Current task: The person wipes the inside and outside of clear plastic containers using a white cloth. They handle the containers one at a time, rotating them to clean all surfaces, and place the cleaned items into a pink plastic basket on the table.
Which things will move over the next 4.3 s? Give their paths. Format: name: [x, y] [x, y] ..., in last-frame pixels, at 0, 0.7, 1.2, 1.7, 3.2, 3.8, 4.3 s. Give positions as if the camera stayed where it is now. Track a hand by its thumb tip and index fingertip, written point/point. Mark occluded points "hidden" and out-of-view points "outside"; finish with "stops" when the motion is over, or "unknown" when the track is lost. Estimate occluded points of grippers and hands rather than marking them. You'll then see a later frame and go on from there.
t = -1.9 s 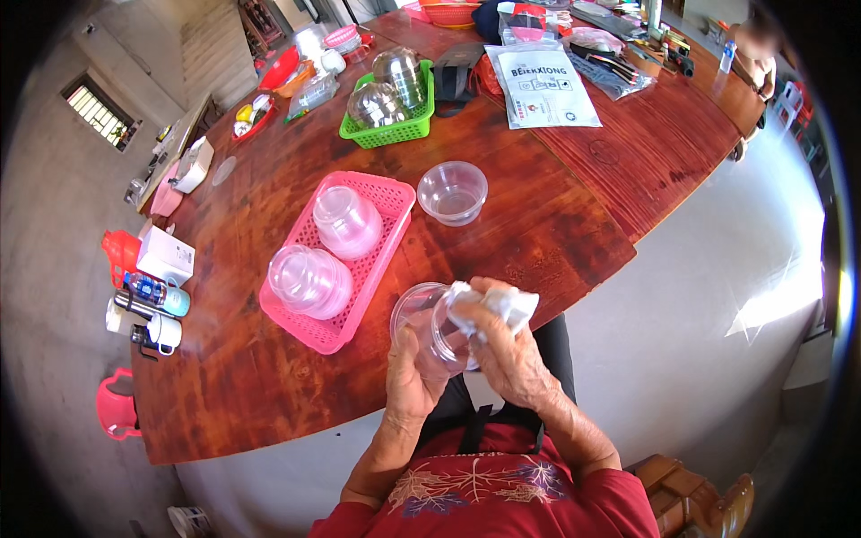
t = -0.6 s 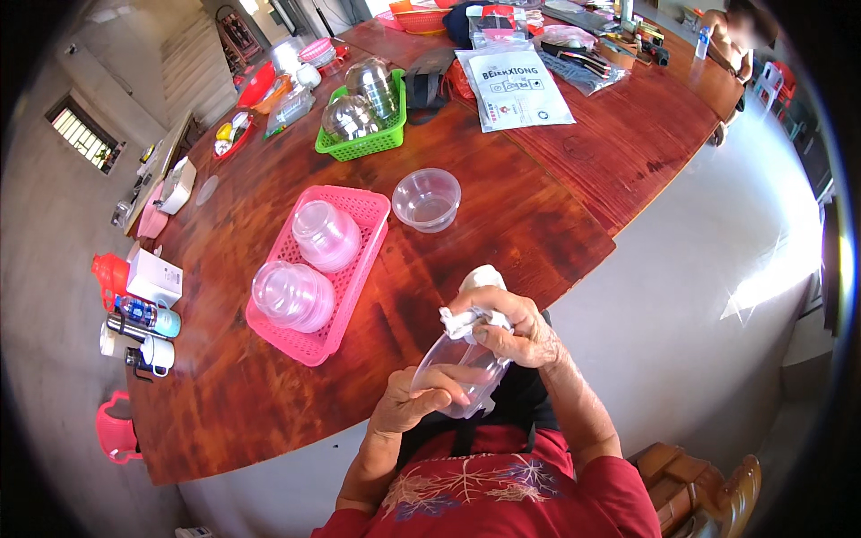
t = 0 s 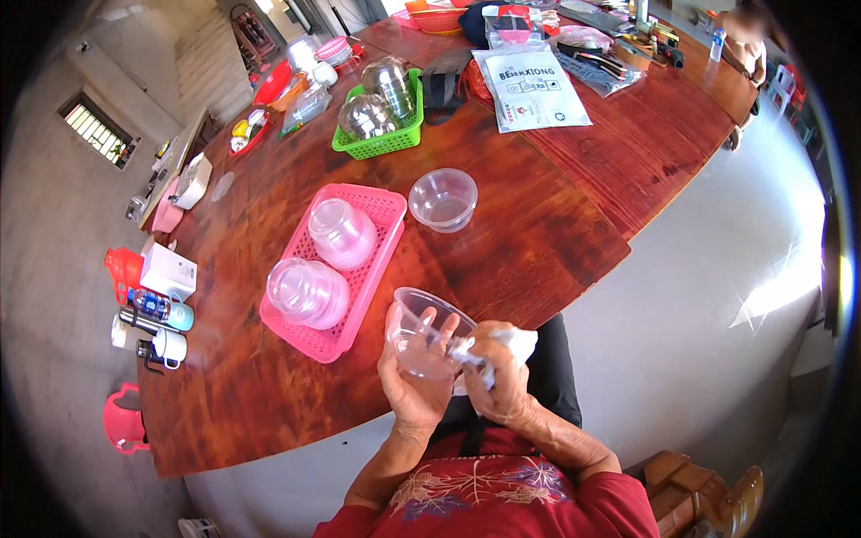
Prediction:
clear plastic container: [432, 336] [440, 360] [448, 360] [443, 351] [444, 363] [442, 351] [436, 352]
white cloth: [495, 348] [461, 319] [453, 358] [456, 335] [434, 369] [430, 348] [438, 367]
left hand: [380, 348]/[398, 306] [405, 357]/[427, 307] [430, 365]/[432, 309] [415, 355]/[430, 313] [389, 350]/[432, 317] [397, 336]/[432, 312] [387, 332]/[427, 310]
right hand: [463, 365]/[469, 347] [447, 355]/[438, 316] [452, 393]/[443, 377] [451, 377]/[442, 341] [453, 401]/[425, 393] [439, 383]/[421, 362] [449, 394]/[438, 377]

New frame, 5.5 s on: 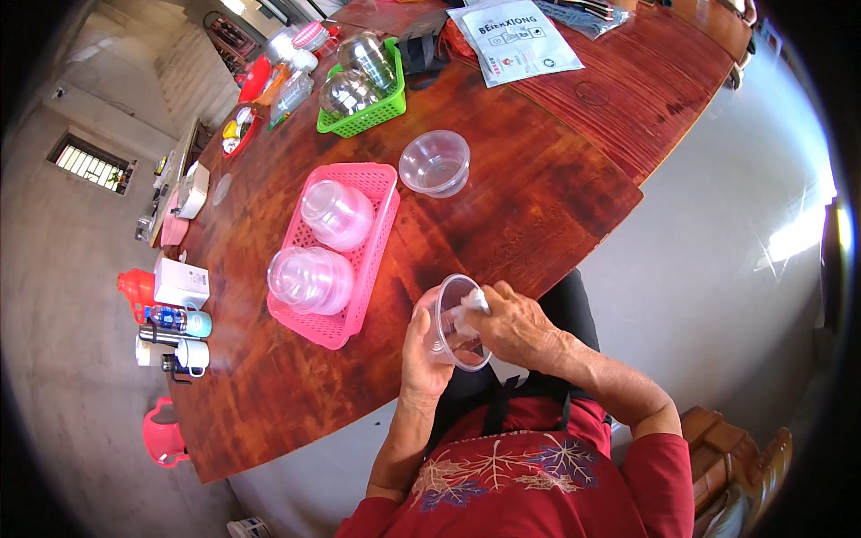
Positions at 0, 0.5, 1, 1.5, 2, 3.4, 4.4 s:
white cloth: [471, 312] [478, 277] [456, 326] [449, 316] [452, 327] [500, 297] [480, 339]
left hand: [414, 308]/[443, 286] [407, 310]/[444, 280] [383, 309]/[445, 280] [413, 316]/[444, 286] [399, 320]/[449, 286] [435, 333]/[432, 291] [425, 319]/[431, 273]
right hand: [479, 334]/[471, 320] [472, 292]/[473, 269] [471, 327]/[449, 309] [457, 370]/[441, 352] [458, 361]/[431, 345] [487, 318]/[486, 273] [485, 373]/[469, 354]

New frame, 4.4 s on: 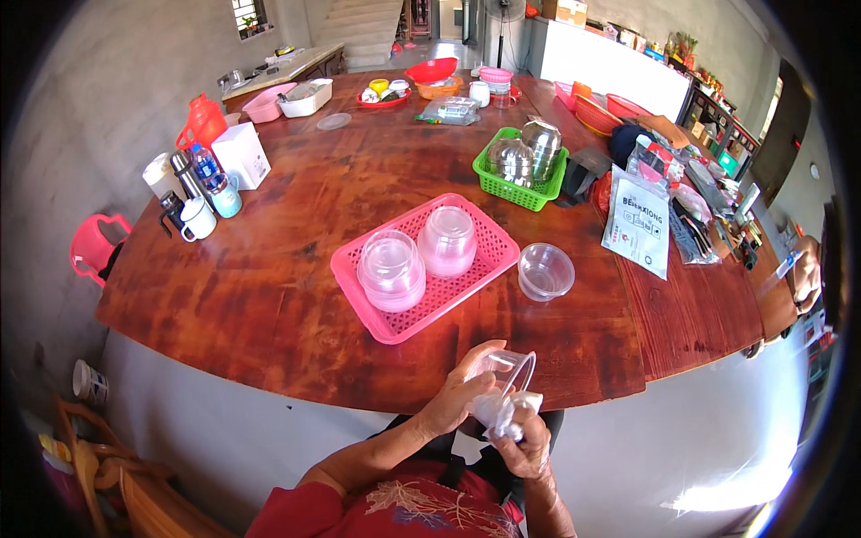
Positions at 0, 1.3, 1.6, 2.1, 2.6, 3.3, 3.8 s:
clear plastic container: [500, 386] [450, 227] [445, 232] stops
clear plastic container: [545, 270] [545, 270] [545, 270] [543, 274] [542, 271] [554, 247] [518, 338]
white cloth: [511, 412] [556, 367] [555, 367] [552, 366] [551, 365] [551, 364] [568, 367]
left hand: [491, 373]/[502, 344] [469, 246]/[457, 193] [507, 258]/[507, 223] [543, 304]/[539, 299] [555, 304]/[540, 300] [563, 276]/[564, 269] [508, 349]/[519, 332]
right hand: [494, 437]/[498, 417] [543, 379]/[554, 360] [542, 379]/[555, 360] [539, 376]/[553, 358] [537, 376]/[553, 356] [538, 375]/[554, 355] [561, 376]/[571, 363]

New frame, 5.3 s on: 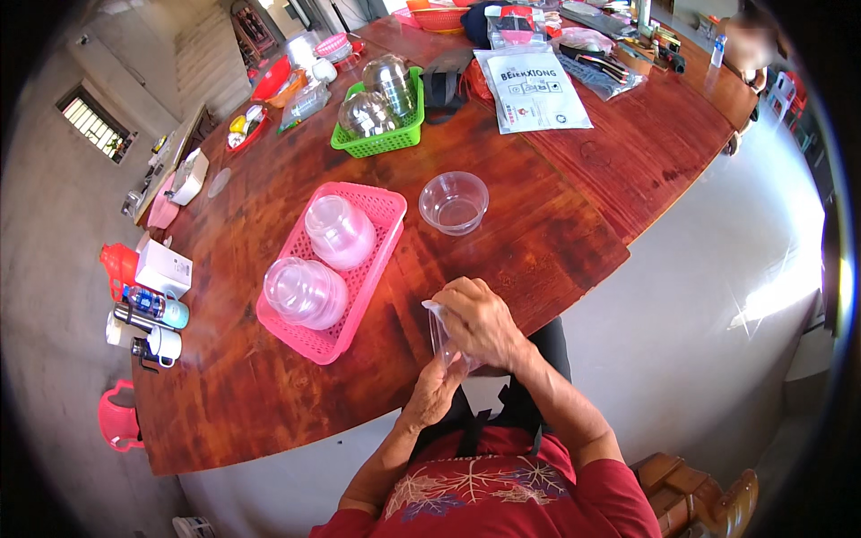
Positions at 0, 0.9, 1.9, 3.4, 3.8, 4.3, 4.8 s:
clear plastic container: [452, 339] [440, 334] [432, 336] [439, 323] [446, 337] [454, 340] [463, 328]
white cloth: [436, 308] [447, 305] [432, 318] [462, 316] [447, 321] [450, 328] [459, 304]
left hand: [463, 366]/[467, 337] [451, 358]/[450, 327] [435, 357]/[435, 319] [447, 347]/[449, 313] [461, 365]/[471, 347] [471, 371]/[456, 312] [483, 363]/[481, 330]
right hand: [448, 322]/[438, 302] [456, 322]/[454, 292] [451, 337]/[448, 298] [451, 349]/[457, 297] [451, 346]/[444, 308] [454, 357]/[451, 320] [461, 325]/[458, 299]

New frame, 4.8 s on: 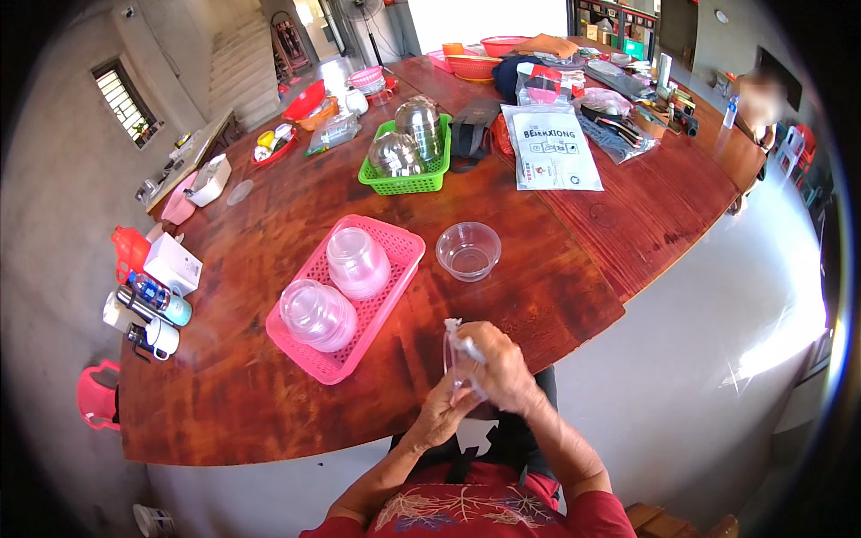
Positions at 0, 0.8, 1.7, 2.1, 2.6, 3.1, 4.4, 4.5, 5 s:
clear plastic container: [464, 366] [481, 384] [488, 358] [466, 369] [455, 355] [454, 357] [458, 382] [457, 379] [453, 377]
white cloth: [464, 343] [489, 366] [532, 351] [479, 377] [497, 337] [506, 357] [445, 388] [444, 380] [432, 366]
left hand: [479, 400]/[481, 369] [486, 417]/[495, 399] [458, 389]/[434, 335] [448, 367]/[453, 329] [423, 361]/[452, 335] [467, 385]/[426, 322] [428, 376]/[447, 339] [416, 377]/[439, 337] [400, 380]/[422, 329]
right hand: [463, 362]/[464, 339] [474, 363]/[464, 339] [520, 326]/[516, 317] [464, 363]/[475, 338] [484, 346]/[509, 313] [502, 380]/[512, 325] [450, 411]/[444, 386] [445, 405]/[442, 376] [439, 387]/[440, 361]

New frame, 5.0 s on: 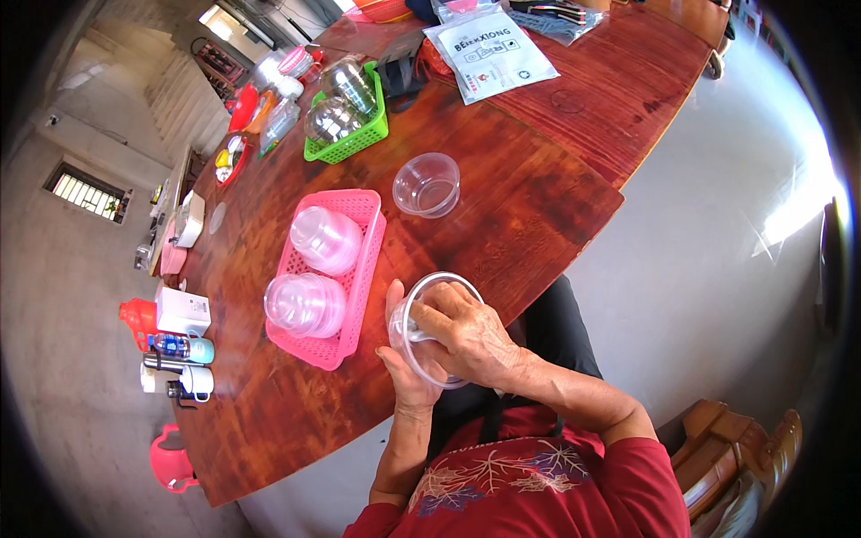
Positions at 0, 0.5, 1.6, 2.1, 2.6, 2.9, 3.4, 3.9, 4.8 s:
clear plastic container: [437, 330] [439, 336] [427, 347] [421, 340] [432, 339] [435, 343] [444, 341] [467, 342] [439, 342]
white cloth: [412, 324] [443, 312] [407, 373] [435, 376] [451, 378] [419, 356] [463, 386] [479, 342] [417, 308]
left hand: [372, 352]/[394, 287] [374, 338]/[416, 289] [369, 352]/[398, 298] [399, 367]/[386, 294] [393, 345]/[408, 296] [381, 340]/[417, 297] [428, 357]/[415, 295] [429, 321]/[457, 302] [387, 327]/[426, 294]
right hand: [428, 343]/[416, 316] [461, 347]/[453, 317] [433, 417]/[404, 378] [429, 396]/[419, 360] [439, 392]/[427, 355] [435, 399]/[417, 369] [450, 403]/[439, 363] [478, 350]/[461, 341] [432, 334]/[411, 317]

